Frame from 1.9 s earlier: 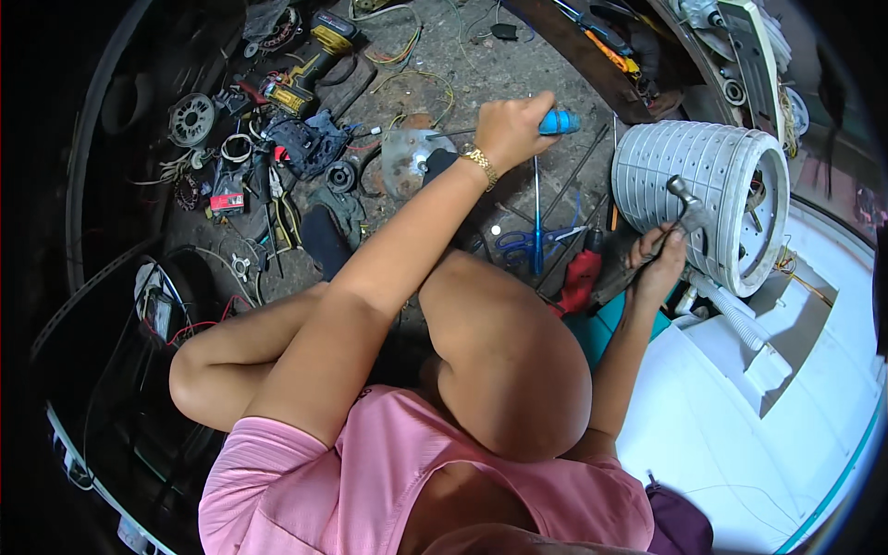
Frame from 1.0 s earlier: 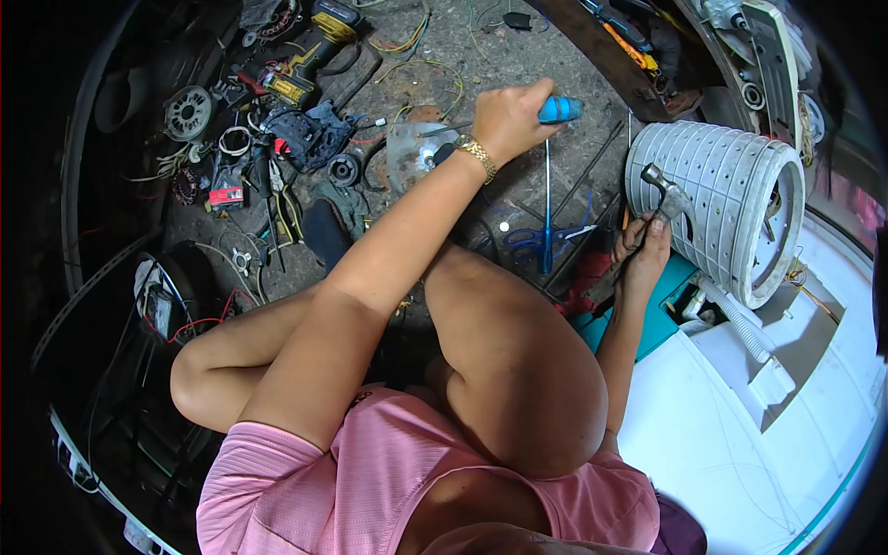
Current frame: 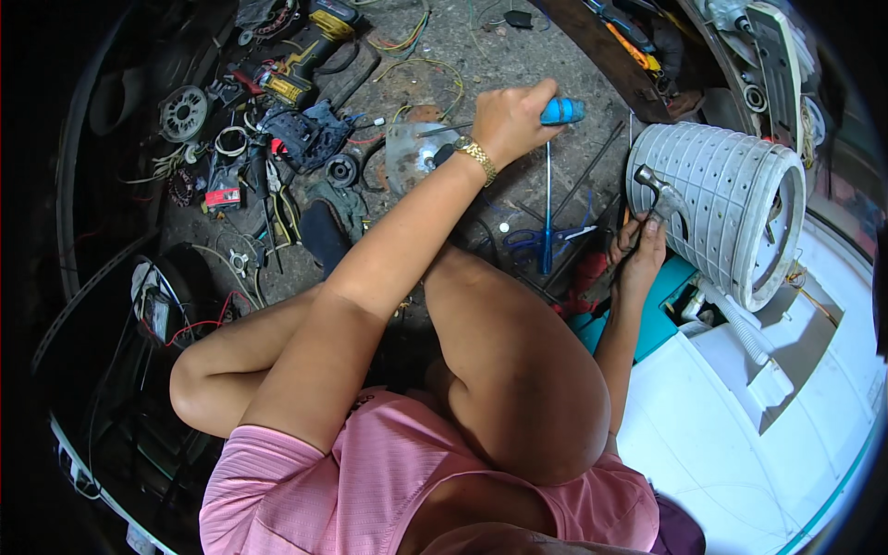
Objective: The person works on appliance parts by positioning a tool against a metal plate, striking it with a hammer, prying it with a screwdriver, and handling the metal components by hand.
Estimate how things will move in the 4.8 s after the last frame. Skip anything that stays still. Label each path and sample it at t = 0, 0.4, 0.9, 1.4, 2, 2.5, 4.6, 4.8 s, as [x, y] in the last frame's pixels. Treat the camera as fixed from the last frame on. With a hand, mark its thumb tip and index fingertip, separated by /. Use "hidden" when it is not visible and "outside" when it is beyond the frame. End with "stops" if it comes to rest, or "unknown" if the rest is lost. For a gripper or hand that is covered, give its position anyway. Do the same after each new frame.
blue-handled screwdriver: [548, 112] [547, 110] [547, 111] [538, 96] [530, 95] [529, 146] [272, 186] [272, 186]
claw hammer: [645, 225] [644, 223] [642, 221] [646, 197] [848, 284] [695, 215] hidden hidden
left hand: [566, 123]/[550, 101] [565, 120]/[549, 99] [563, 122]/[549, 100] [552, 109]/[537, 85] [548, 111]/[531, 89] [527, 156]/[525, 134] [132, 268]/[124, 228] [115, 279]/[100, 229]

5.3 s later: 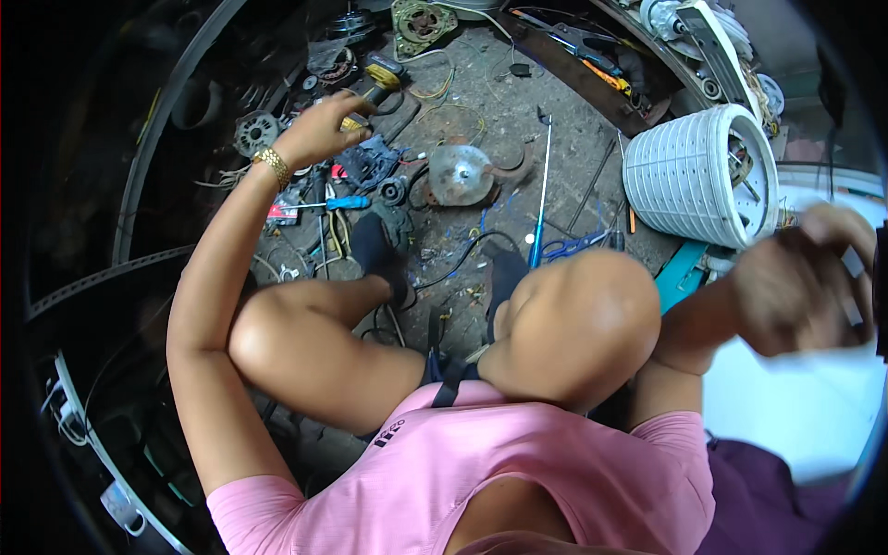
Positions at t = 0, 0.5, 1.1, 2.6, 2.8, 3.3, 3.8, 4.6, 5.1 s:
left hand: [367, 134]/[373, 111] [402, 207]/[402, 191] [400, 216]/[404, 210] [444, 165]/[441, 162] [435, 153]/[435, 152] [434, 152]/[433, 156] [439, 151]/[440, 156] [434, 166]/[428, 166] [437, 166]/[434, 161]
right hand: [818, 268]/[843, 241] [519, 167]/[528, 137] [491, 186]/[494, 187] [481, 155]/[491, 148] [477, 157]/[487, 149] [477, 157]/[487, 148] [480, 162]/[493, 148] [496, 200]/[506, 194] [501, 205]/[509, 201]

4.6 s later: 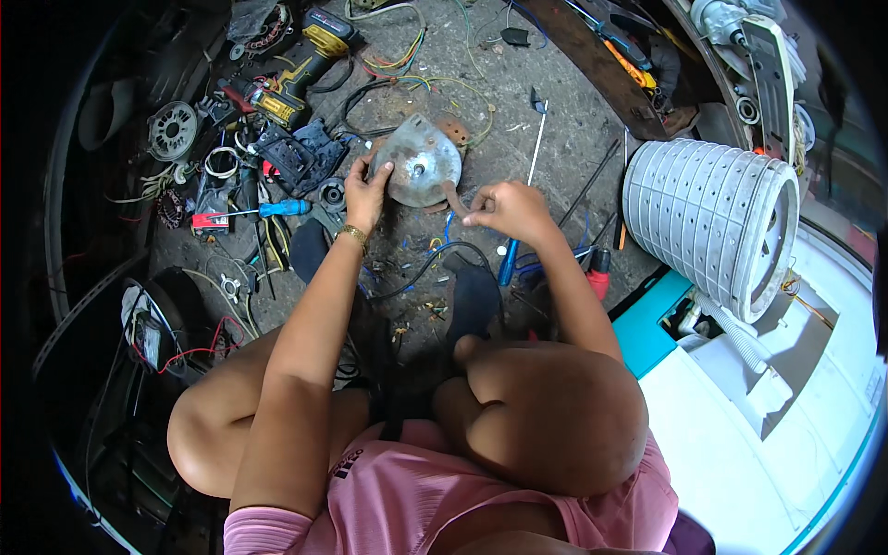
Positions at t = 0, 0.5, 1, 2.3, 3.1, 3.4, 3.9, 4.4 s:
left hand: [391, 165]/[384, 161] [396, 166]/[392, 156] [402, 163]/[395, 154] [381, 158]/[372, 140] [379, 143]/[386, 129] [379, 142]/[386, 127] [383, 143]/[385, 132] [352, 211]/[344, 169]
right hand: [470, 223]/[482, 212] [475, 228]/[485, 218] [464, 236]/[473, 223] [447, 235]/[458, 224] [472, 212]/[481, 196] [474, 211]/[485, 196] [480, 210]/[487, 198] [553, 104]/[556, 90]

